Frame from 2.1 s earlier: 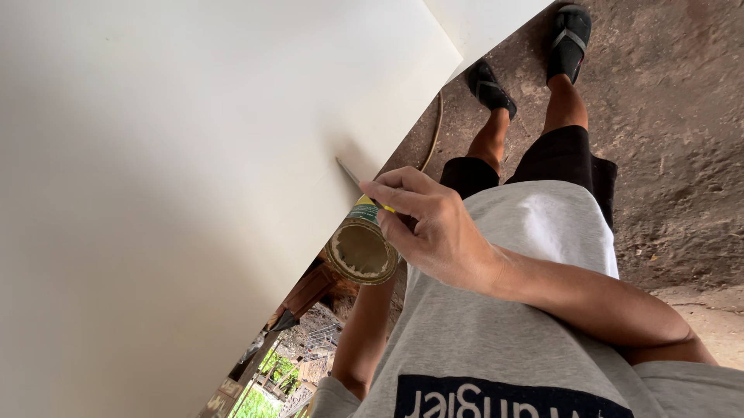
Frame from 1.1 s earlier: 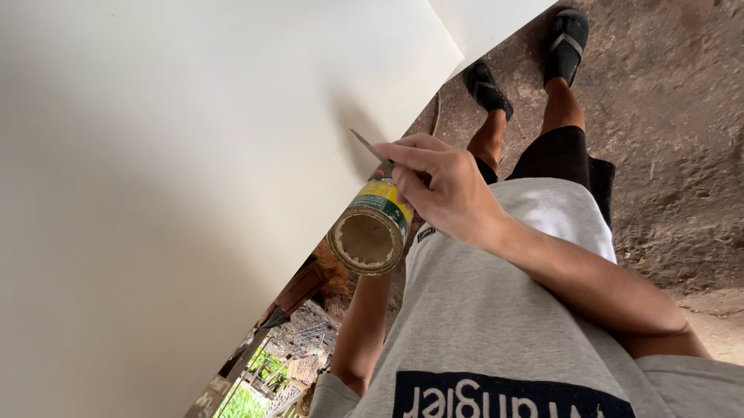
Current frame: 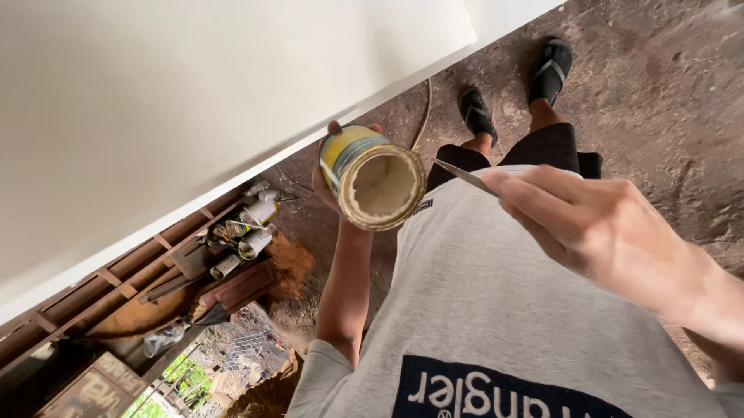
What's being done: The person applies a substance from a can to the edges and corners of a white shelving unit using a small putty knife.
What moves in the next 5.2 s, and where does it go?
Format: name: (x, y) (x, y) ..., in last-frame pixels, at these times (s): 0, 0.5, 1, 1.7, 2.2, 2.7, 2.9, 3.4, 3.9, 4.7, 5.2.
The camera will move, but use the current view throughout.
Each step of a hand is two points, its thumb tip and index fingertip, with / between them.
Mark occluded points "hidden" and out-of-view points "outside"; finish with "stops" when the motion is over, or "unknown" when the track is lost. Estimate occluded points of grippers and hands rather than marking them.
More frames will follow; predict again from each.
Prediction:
yellow and green putty can: (369, 174) (362, 174) (350, 165) (345, 170) (347, 167) (354, 174) (347, 165) (348, 165) (343, 174) (340, 157) (355, 135)
small metal putty knife: (480, 183) (422, 183) (370, 183) (371, 193) (378, 191) (387, 188) (390, 187) (374, 185) (366, 205) (374, 199) (431, 213)
left hand: (313, 165)/(334, 122) (303, 167)/(326, 117) (292, 160)/(313, 107) (285, 167)/(308, 115) (294, 160)/(320, 109) (294, 160)/(323, 105) (285, 156)/(314, 104) (290, 156)/(316, 102) (282, 163)/(305, 108) (277, 148)/(303, 91) (282, 132)/(303, 74)
right hand: (517, 213)/(489, 186) (436, 207)/(406, 174) (397, 203)/(376, 182) (409, 218)/(385, 201) (387, 218)/(375, 210) (412, 224)/(404, 220) (420, 211)/(397, 203) (402, 212)/(382, 191) (403, 232)/(383, 224) (416, 228)/(397, 215) (482, 236)/(440, 227)

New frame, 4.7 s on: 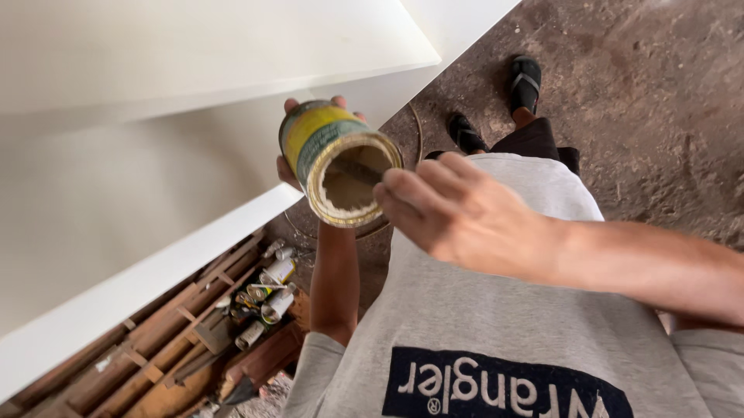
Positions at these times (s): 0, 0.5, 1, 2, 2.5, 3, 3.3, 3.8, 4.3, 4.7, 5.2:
yellow and green putty can: (337, 160) (348, 145) (354, 158) (357, 159) (353, 159) (347, 173) (359, 178) (359, 176) (356, 172) stops
small metal putty knife: (370, 176) (426, 181) (393, 163) (434, 150) (454, 144) (467, 95) (412, 87) (377, 65) (367, 68) (368, 68) (360, 71)
left hand: (279, 160)/(295, 107) (283, 153)/(295, 100) (294, 158)/(311, 106) (299, 157)/(319, 108) (297, 158)/(317, 107) (326, 169)/(353, 119) (340, 171)/(369, 126) (345, 168)/(371, 132) (350, 161)/(374, 131) (352, 158)/(375, 131) (358, 151)/(379, 126)
right hand: (415, 197)/(394, 187) (480, 193)/(437, 190) (422, 177)/(410, 162) (394, 155)/(383, 151) (493, 131)/(478, 124) (483, 123)/(475, 100) (426, 104)/(422, 86) (394, 82)/(378, 64) (388, 87)/(372, 70) (389, 89)/(373, 69) (384, 92)/(365, 73)

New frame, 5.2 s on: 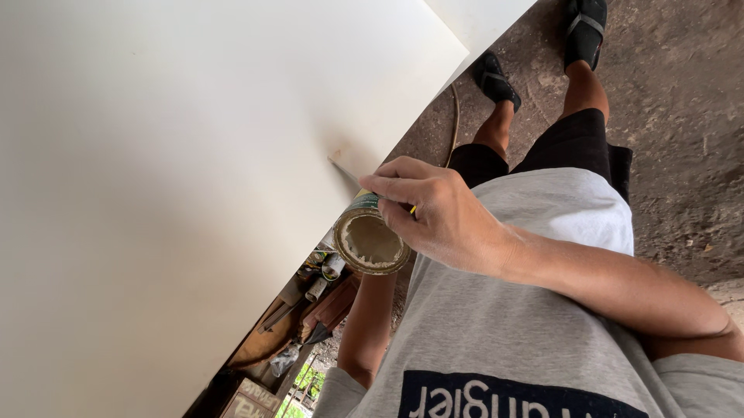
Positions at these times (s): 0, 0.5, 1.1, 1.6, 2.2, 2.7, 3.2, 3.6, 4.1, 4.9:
small metal putty knife: (359, 183) (346, 195) (374, 169) (353, 190) (344, 202) (366, 182) (364, 187) (375, 179) (384, 170) (368, 187)
left hand: (375, 212)/(396, 173) (375, 206)/(396, 169) (379, 206)/(399, 171) (380, 203)/(401, 170) (378, 201)/(398, 169) stops
right hand: (387, 202)/(364, 183) (375, 225)/(351, 203) (399, 189)/(378, 170) (380, 208)/(361, 190) (384, 220)/(358, 198) (390, 197)/(368, 177) (395, 205)/(368, 186) (396, 193)/(375, 176) (405, 179)/(384, 163) (398, 205)/(374, 187)

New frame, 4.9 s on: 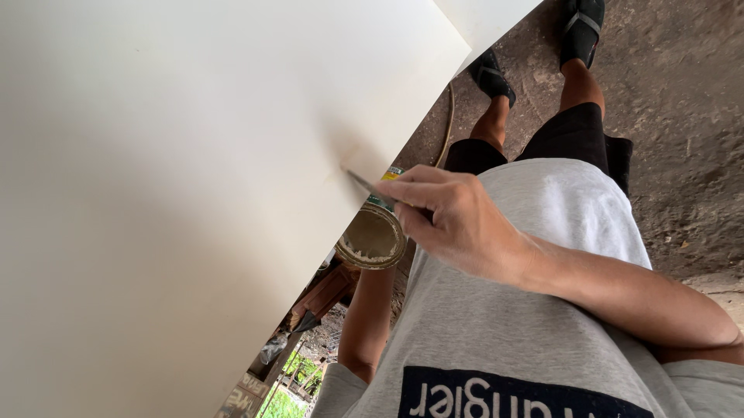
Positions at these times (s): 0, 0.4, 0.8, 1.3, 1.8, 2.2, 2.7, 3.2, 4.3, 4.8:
small metal putty knife: (375, 190) (374, 193) (362, 198) (365, 199) (362, 193) (349, 202) (341, 218) (333, 232) (335, 220) (325, 233)
left hand: (377, 196)/(402, 173) (377, 196)/(401, 173) (376, 197)/(401, 175) (376, 197)/(401, 177) (377, 195)/(403, 175) (373, 197)/(399, 178) (371, 197)/(398, 179) (363, 194)/(392, 176) (374, 199)/(391, 179) (357, 204)/(385, 179)
right hand: (405, 209)/(382, 191) (401, 211)/(378, 192) (394, 212)/(368, 198) (392, 215)/(371, 197) (388, 223)/(366, 201) (379, 232)/(357, 207) (367, 249)/(344, 222) (356, 268)/(331, 236) (367, 240)/(340, 215) (351, 265)/(324, 234)

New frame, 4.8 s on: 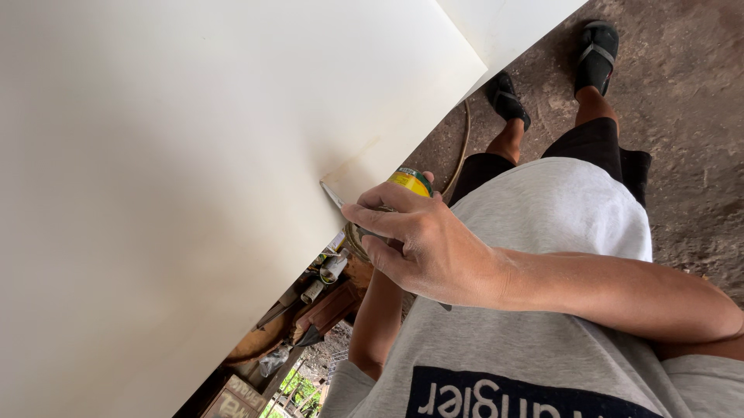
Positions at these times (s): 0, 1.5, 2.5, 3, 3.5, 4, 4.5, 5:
yellow and green putty can: (387, 217) (380, 230) (381, 231) (385, 231) (395, 222) (393, 210) (396, 213) (397, 206)
small metal putty knife: (345, 211) (357, 197) (360, 194) (408, 211) (442, 158) (429, 159) (449, 154) (448, 144)
left hand: (374, 199)/(402, 177) (386, 200)/(406, 178) (392, 205)/(405, 178) (381, 212)/(399, 175) (377, 212)/(406, 170) (379, 204)/(406, 166) (380, 201)/(410, 163) (380, 198)/(412, 162)
right hand: (367, 244)/(345, 212) (390, 209)/(368, 191) (400, 208)/(368, 187) (427, 222)/(405, 204) (453, 176)/(447, 155) (433, 188)/(428, 166) (469, 163)/(461, 145) (465, 158)/(456, 140)

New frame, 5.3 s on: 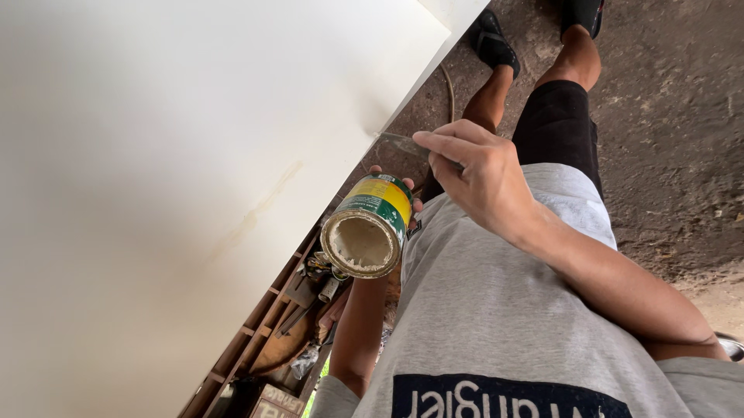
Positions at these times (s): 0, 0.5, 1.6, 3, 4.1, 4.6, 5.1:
small metal putty knife: (412, 145) (367, 158) (356, 150) (329, 180) (330, 173) (331, 177) (356, 144)
left hand: (345, 217)/(377, 166) (360, 212)/(379, 168) (370, 203)/(378, 176) (384, 188)/(403, 178) (359, 194)/(376, 175) (359, 195)/(377, 172) (353, 201)/(373, 174)
right hand: (435, 158)/(416, 140) (392, 165)/(385, 153) (376, 174)/(358, 158) (359, 213)/(332, 188) (365, 194)/(338, 177) (365, 200)/(336, 183) (380, 161)/(359, 144)

